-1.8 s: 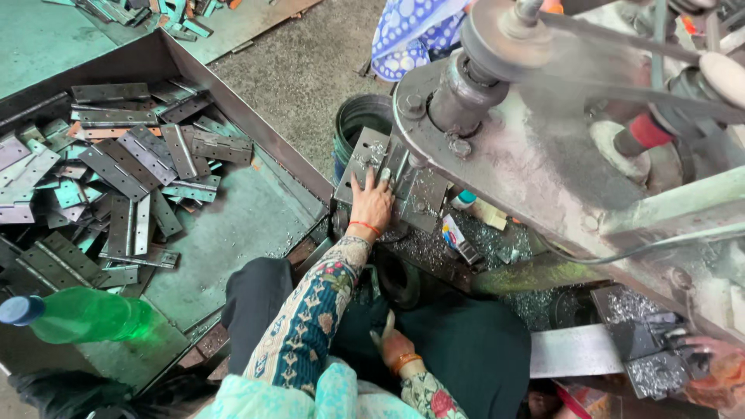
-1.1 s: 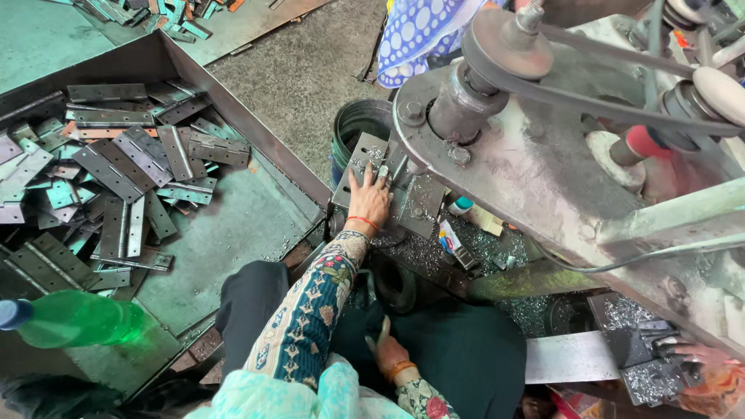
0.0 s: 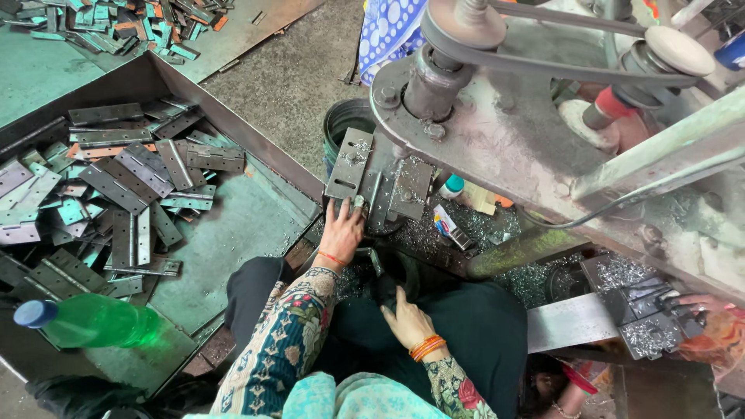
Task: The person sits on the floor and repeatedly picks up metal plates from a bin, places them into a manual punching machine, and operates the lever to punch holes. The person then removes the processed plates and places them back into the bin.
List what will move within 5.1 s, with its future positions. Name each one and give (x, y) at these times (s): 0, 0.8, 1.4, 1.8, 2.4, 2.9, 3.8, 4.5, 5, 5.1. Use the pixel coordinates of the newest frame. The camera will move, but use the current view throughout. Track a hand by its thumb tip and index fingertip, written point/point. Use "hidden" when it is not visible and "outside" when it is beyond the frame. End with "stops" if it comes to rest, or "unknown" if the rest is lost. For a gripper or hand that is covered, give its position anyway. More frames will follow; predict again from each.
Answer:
machine lever with black grip: (380, 274) (378, 273) (375, 260) (372, 284) (373, 283) (376, 273) (366, 285) (372, 283) (375, 278) (374, 269)
dark steel hinge plate: (375, 196) (399, 197) (375, 192) (377, 186) (378, 176) (377, 176) (375, 160) (378, 158) (377, 153) (366, 156)
left hand: (359, 230)/(360, 218) (372, 201)/(368, 185) (374, 223)/(367, 206) (371, 215)/(367, 201) (372, 203)/(367, 193) (370, 203)/(367, 194) (373, 190)/(370, 182) (375, 185)/(370, 177) (374, 186)/(367, 182) (345, 185)/(338, 176)
right hand: (383, 308)/(401, 287) (428, 216)/(437, 205) (381, 266)/(389, 241) (366, 320)/(384, 290) (371, 320)/(389, 288) (380, 308)/(396, 278) (364, 323)/(381, 294) (371, 319)/(387, 289) (379, 317)/(392, 287) (384, 304)/(395, 277)

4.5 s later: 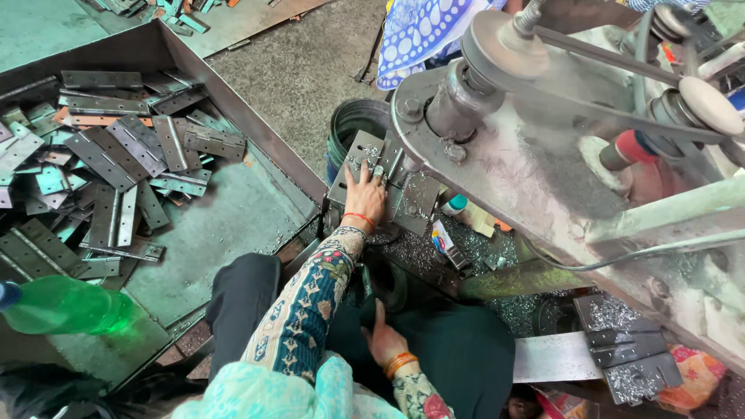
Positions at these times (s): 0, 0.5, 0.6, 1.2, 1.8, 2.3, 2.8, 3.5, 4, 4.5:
machine lever with black grip: (368, 291) (372, 285) (373, 277) (369, 272) (374, 272) (370, 275) stops
gray steel hinge plate: hidden hidden hidden hidden hidden hidden hidden (173, 272) (192, 270) (187, 272)
dark and teal open hinge: hidden hidden hidden hidden hidden (162, 215) (258, 224) stops
left hand: (385, 192)/(380, 183) (384, 194)/(377, 188) (356, 188)/(349, 178) (170, 236)/(135, 234) (144, 214)/(104, 219) (188, 229)/(160, 227) (189, 234)/(169, 221) (236, 238)/(226, 236) (178, 270)/(152, 260) (178, 265)/(152, 249)
right hand: (363, 328)/(382, 298) (370, 326)/(387, 296) (379, 314)/(392, 288) (379, 307)/(391, 283) (383, 307)/(396, 283) (378, 309)/(389, 286) (376, 310)/(389, 285) (371, 311)/(384, 285) stops

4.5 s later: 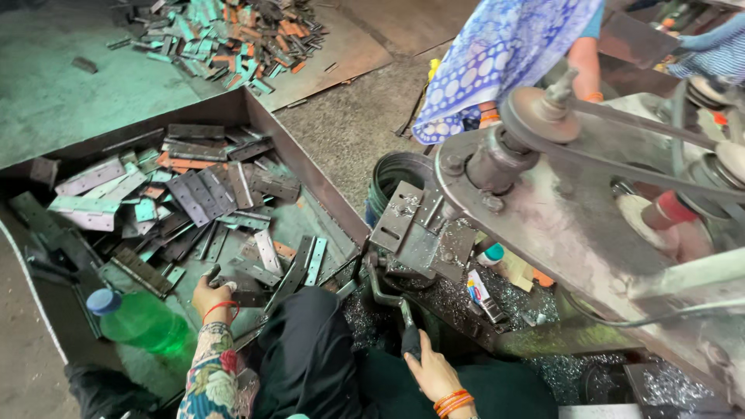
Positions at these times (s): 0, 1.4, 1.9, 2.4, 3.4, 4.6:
gray steel hinge plate: (241, 291) (429, 241) (426, 232) (428, 219) (435, 215) (432, 224)
left hand: (234, 283)/(215, 266) (409, 263)/(415, 254) (412, 258)/(411, 245) (416, 250)/(412, 240) (426, 243)/(421, 233) (420, 253)/(415, 248)
right hand: (408, 354)/(424, 330) (396, 375)/(417, 344) (402, 367)/(422, 338) (387, 370)/(410, 341) (402, 367)/(420, 340) (405, 362)/(422, 337)

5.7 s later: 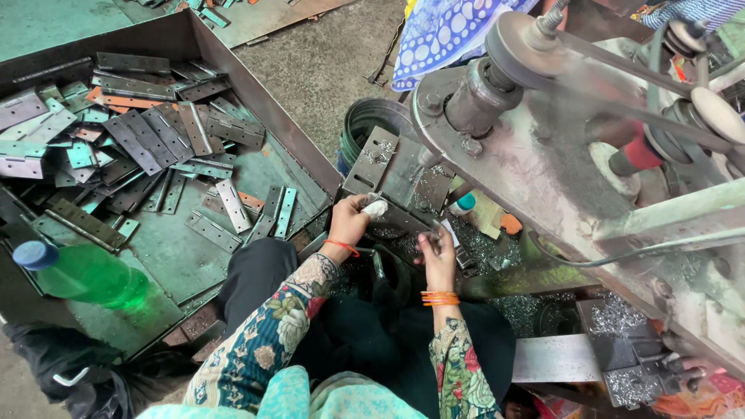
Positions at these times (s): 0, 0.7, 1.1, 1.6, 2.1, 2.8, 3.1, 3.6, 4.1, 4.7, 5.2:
machine lever with black grip: (378, 270) (378, 270) (371, 288) (371, 275) (369, 288) (367, 284) (373, 279) (371, 289) (375, 271) stops
gray steel hinge plate: (402, 219) (384, 200) (391, 195) (391, 182) (393, 183) (399, 166) (401, 163) stops
gray steel hinge plate: (214, 233) (214, 233) (214, 233) (214, 233) (214, 233) (214, 233) (214, 233) (214, 233) (214, 233) (205, 221) (197, 224)
left hand: (382, 208)/(378, 196) (376, 228)/(372, 211) (382, 225)/(376, 209) (379, 208)/(376, 203) (382, 204)/(380, 198) (388, 200)/(386, 188) (389, 192)/(385, 186) (390, 189)/(389, 177) (253, 222)/(235, 210) (221, 235)/(201, 218) (207, 234)/(180, 222)
right hand: (423, 238)/(432, 226) (383, 249)/(388, 221) (364, 327)/(387, 301) (373, 319)/(391, 297) (364, 323)/(384, 301) (361, 314)/(382, 294) (371, 313)/(389, 294) (363, 318)/(384, 297) (378, 302)/(394, 287) stops

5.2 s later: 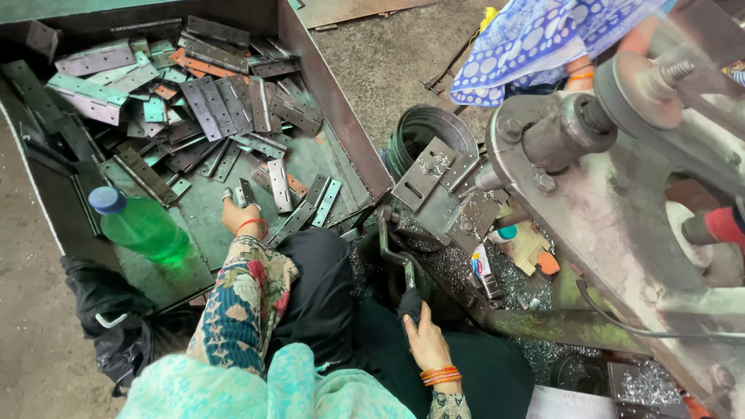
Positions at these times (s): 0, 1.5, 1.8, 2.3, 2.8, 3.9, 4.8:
machine lever with black grip: (410, 279) (405, 294) (398, 292) (397, 299) (396, 295) (403, 293) (409, 286)
gray steel hinge plate: (246, 196) (454, 209) (454, 202) (459, 194) (463, 182) (468, 180) (441, 230)
left hand: (252, 207)/(229, 190) (427, 237)/(428, 215) (429, 231)/(431, 214) (440, 218)/(438, 202) (446, 208)/(442, 200) (441, 202)/(440, 195) (421, 239)/(429, 225)
right hand: (408, 318)/(424, 303) (390, 332)/(415, 312) (383, 332)/(406, 313) (380, 328)/(405, 310) (386, 331)/(409, 312) (389, 332)/(414, 312) (415, 312)/(425, 297)

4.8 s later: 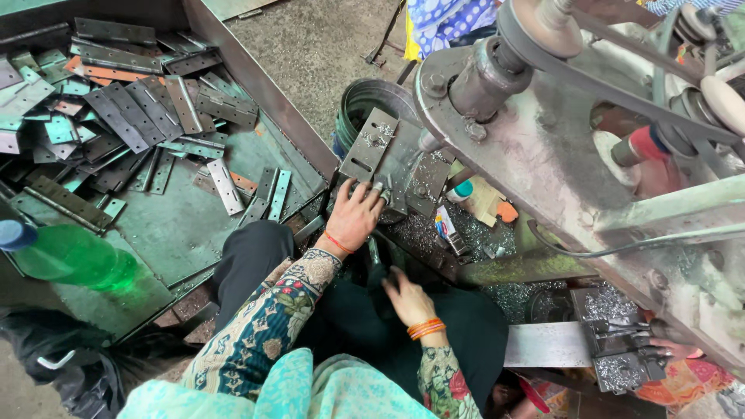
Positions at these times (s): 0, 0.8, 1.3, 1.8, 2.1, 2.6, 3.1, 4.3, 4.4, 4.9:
machine lever with black grip: (375, 258) (373, 252) (375, 257) (363, 268) (373, 258) (370, 266) (367, 272) (375, 249) stops
gray steel hinge plate: (388, 194) (391, 189) (397, 172) (393, 166) (395, 166) (399, 154) (406, 151) (409, 140) stops
left hand: (376, 210)/(381, 195) (378, 202)/(370, 177) (384, 199)/(381, 189) (381, 197)/(379, 185) (380, 195)/(377, 191) (385, 187)/(383, 181) (394, 181)/(392, 174) (307, 172)/(298, 154) (274, 183)/(261, 164) (243, 193)/(220, 180)
right hand: (384, 282)/(393, 267) (395, 220)/(397, 208) (374, 297)/(394, 276) (355, 301)/(378, 283) (373, 296)/(391, 277) (364, 304)/(385, 282) (357, 303)/(378, 283) (381, 286)/(394, 269) stops

